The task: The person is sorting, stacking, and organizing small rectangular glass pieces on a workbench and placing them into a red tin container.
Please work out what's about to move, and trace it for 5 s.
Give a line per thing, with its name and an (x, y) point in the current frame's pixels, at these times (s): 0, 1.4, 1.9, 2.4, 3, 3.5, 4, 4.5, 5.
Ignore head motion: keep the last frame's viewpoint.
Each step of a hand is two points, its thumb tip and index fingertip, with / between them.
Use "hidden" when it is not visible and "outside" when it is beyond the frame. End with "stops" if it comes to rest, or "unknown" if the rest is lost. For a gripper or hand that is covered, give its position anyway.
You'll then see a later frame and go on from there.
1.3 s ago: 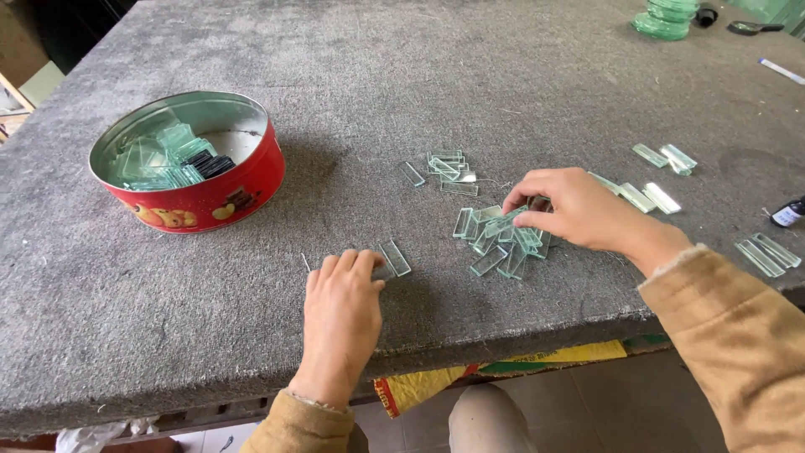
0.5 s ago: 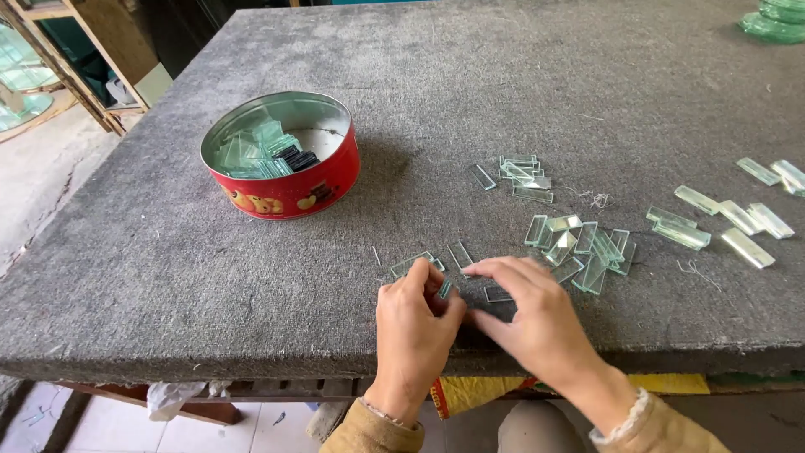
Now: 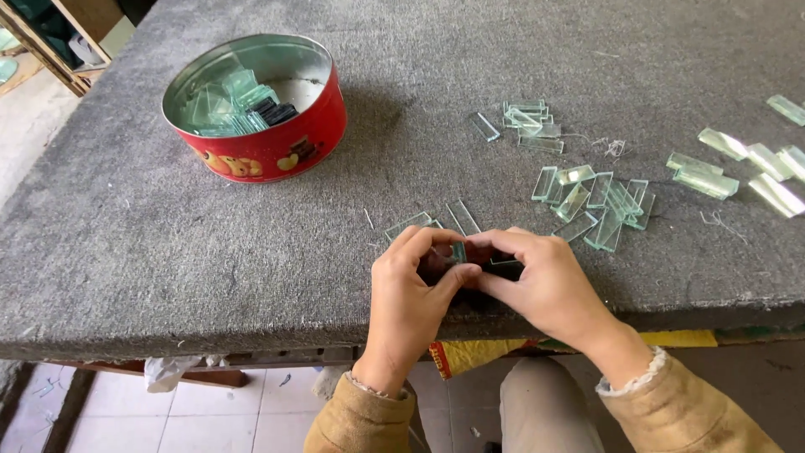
small stack of glass rectangles: (459, 253) (466, 250) (465, 251) (578, 376) (793, 300) outside outside outside outside
small glass block: (776, 195) (776, 195) (776, 195) (776, 195) (776, 195) (776, 195) (785, 182) (781, 129) hidden
small glass block: (703, 177) (703, 177) (703, 177) (703, 177) (703, 177) (703, 177) (703, 177) (703, 177) (707, 144)
left hand: (474, 260)/(458, 241) (474, 261)/(463, 242) (478, 266)/(467, 247) (593, 376)/(587, 357) (610, 369)/(596, 279) (488, 281)/(484, 243) (484, 280)/(476, 245) (477, 277)/(473, 248) (447, 287)/(454, 266)
right hand: (461, 274)/(458, 247) (465, 271)/(465, 254) (471, 277)/(470, 260) (579, 362)/(580, 332) (775, 330)/(786, 308) outside (766, 193)/(788, 179) (749, 138)/(768, 133) (689, 151)/(682, 131)

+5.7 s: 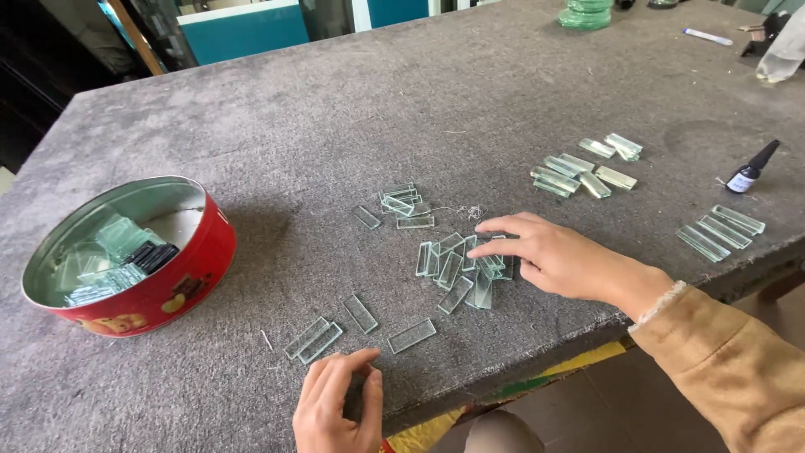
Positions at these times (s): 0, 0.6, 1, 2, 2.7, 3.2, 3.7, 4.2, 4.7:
thick stack of glass rectangles: hidden hidden (469, 271) (394, 344) (393, 337) stops
left hand: (374, 370)/(378, 354) (375, 370)/(377, 352) (423, 354)/(408, 319) (402, 352)/(389, 332) (399, 349)/(386, 330) (399, 348)/(386, 332) (403, 352)/(391, 334) stops
right hand: (525, 257)/(474, 259) (498, 281)/(469, 268) (474, 291)/(464, 275) (390, 360)/(384, 343) (391, 358)/(387, 333) (408, 361)/(396, 319) (487, 297)/(475, 290) (514, 285)/(493, 266) (498, 303)/(490, 282)

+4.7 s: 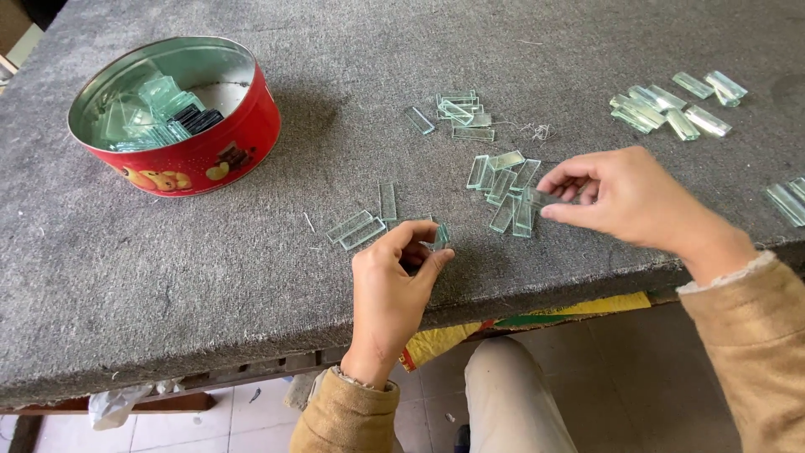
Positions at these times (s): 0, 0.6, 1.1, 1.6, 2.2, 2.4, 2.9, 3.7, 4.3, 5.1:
thick stack of glass rectangles: (439, 237) (443, 235) (446, 236) (444, 233) (447, 233) (447, 235) (445, 240) (443, 236) (436, 233) (409, 254)
left hand: (449, 252)/(438, 234) (446, 249)/(438, 225) (450, 247)/(440, 222) (450, 246)/(442, 221) (454, 245)/(444, 221) (453, 243)/(444, 219) (456, 232)/(443, 216) (441, 224)/(446, 219) (447, 237)/(439, 223) (406, 276)/(406, 255)
right hand: (548, 225)/(543, 204) (452, 253)/(446, 230) (452, 252)/(446, 231) (453, 249)/(448, 231) (454, 253)/(445, 223) (457, 252)/(446, 223) (458, 257)/(451, 231) (453, 235)/(447, 213) (455, 245)/(450, 217) (438, 248)/(442, 237)

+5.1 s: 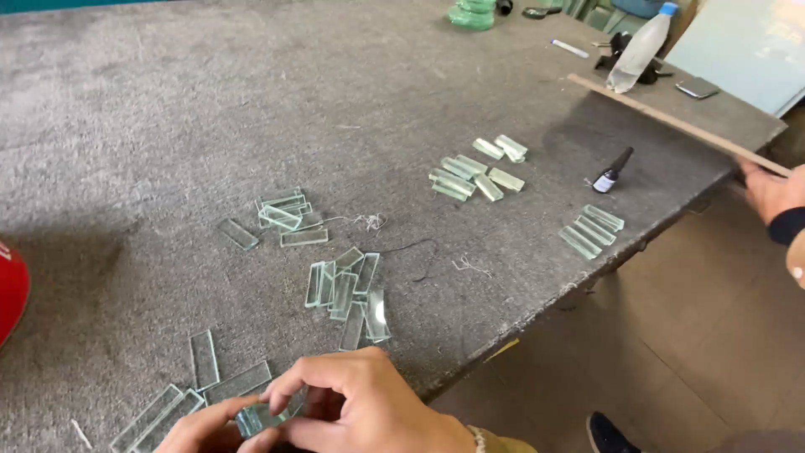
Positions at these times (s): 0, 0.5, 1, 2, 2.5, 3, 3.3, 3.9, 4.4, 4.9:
thick stack of glass rectangles: (258, 418) hidden hidden (354, 367) (375, 371) (372, 370) (374, 370) (379, 395) (381, 398) (367, 392)
right hand: (282, 422)/(283, 409) (251, 441)/(233, 389) (375, 361)/(367, 321) (392, 406)/(380, 367) (375, 404)/(371, 374) (373, 397)/(369, 364) (376, 395)/(372, 364) (380, 392)/(374, 377) (378, 378)/(374, 374) (378, 395)/(375, 371)

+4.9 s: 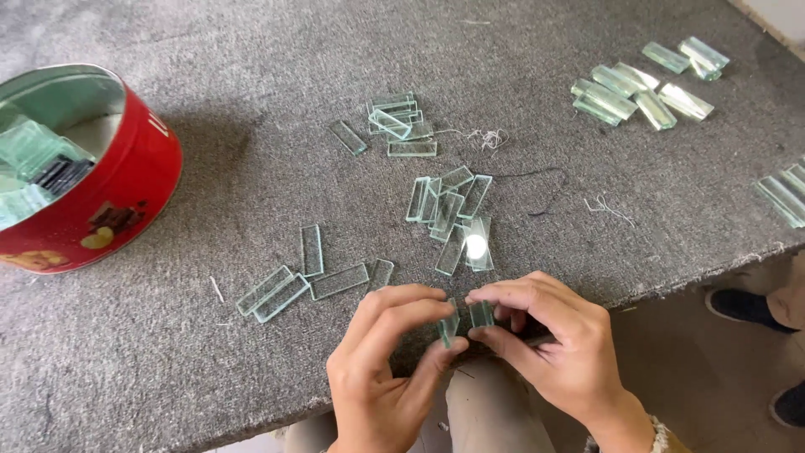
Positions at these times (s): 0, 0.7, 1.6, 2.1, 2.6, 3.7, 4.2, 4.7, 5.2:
small stack of glass rectangles: hidden hidden (542, 200) (583, 186) (531, 243) (512, 259) (508, 256) (509, 249) (496, 193)
left hand: (463, 336)/(455, 315) (329, 336)/(317, 300) (511, 256)/(480, 229) (515, 245)/(498, 229) (522, 258)/(511, 241) (522, 274)/(520, 246) (526, 262)/(518, 239) (523, 251)/(512, 223) (404, 230)/(388, 200)
right hand: (473, 327)/(474, 302) (457, 253)/(429, 234) (544, 214)/(546, 193) (577, 202)/(568, 176) (549, 262)/(535, 238) (512, 283)/(511, 267) (515, 276)/(512, 248) (514, 271)/(509, 246) (488, 208)/(480, 183)

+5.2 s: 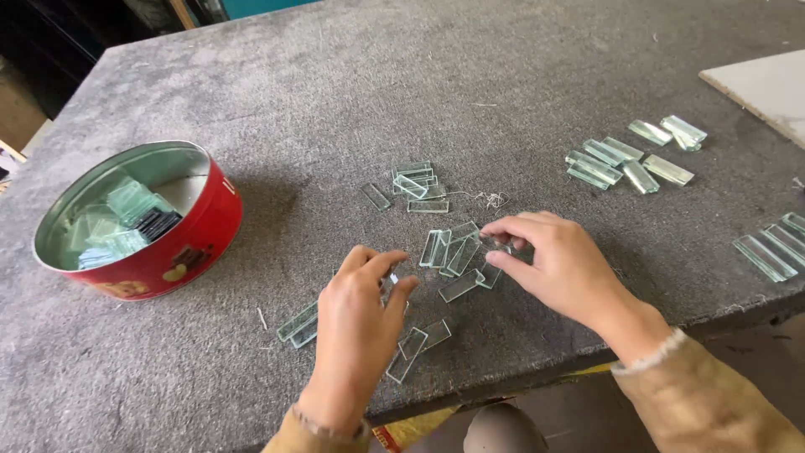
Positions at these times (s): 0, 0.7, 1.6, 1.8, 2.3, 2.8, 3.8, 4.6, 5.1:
small stack of glass rectangles: (498, 244) (487, 236) (501, 279) (499, 298) (498, 307) (499, 288) (521, 294) (537, 286) (542, 294)
bunch of glass rectangles: (450, 249) (445, 243) (475, 271) (468, 275) (454, 283) (452, 274) (465, 267) (460, 270) (468, 263)
left hand: (420, 272)/(408, 248) (458, 257)/(435, 226) (468, 288)/(473, 255) (471, 296)/(470, 255) (448, 320)/(439, 236) (429, 284)/(429, 245) (465, 293)/(456, 255) (461, 293)/(457, 265) (464, 282)/(466, 261)
right hand: (491, 257)/(485, 236) (485, 244)/(484, 236) (511, 299)/(497, 272) (518, 312)/(505, 284) (506, 319)/(489, 295) (507, 301)/(508, 278) (519, 311)/(529, 298) (529, 286)/(531, 268) (530, 290)/(534, 272)

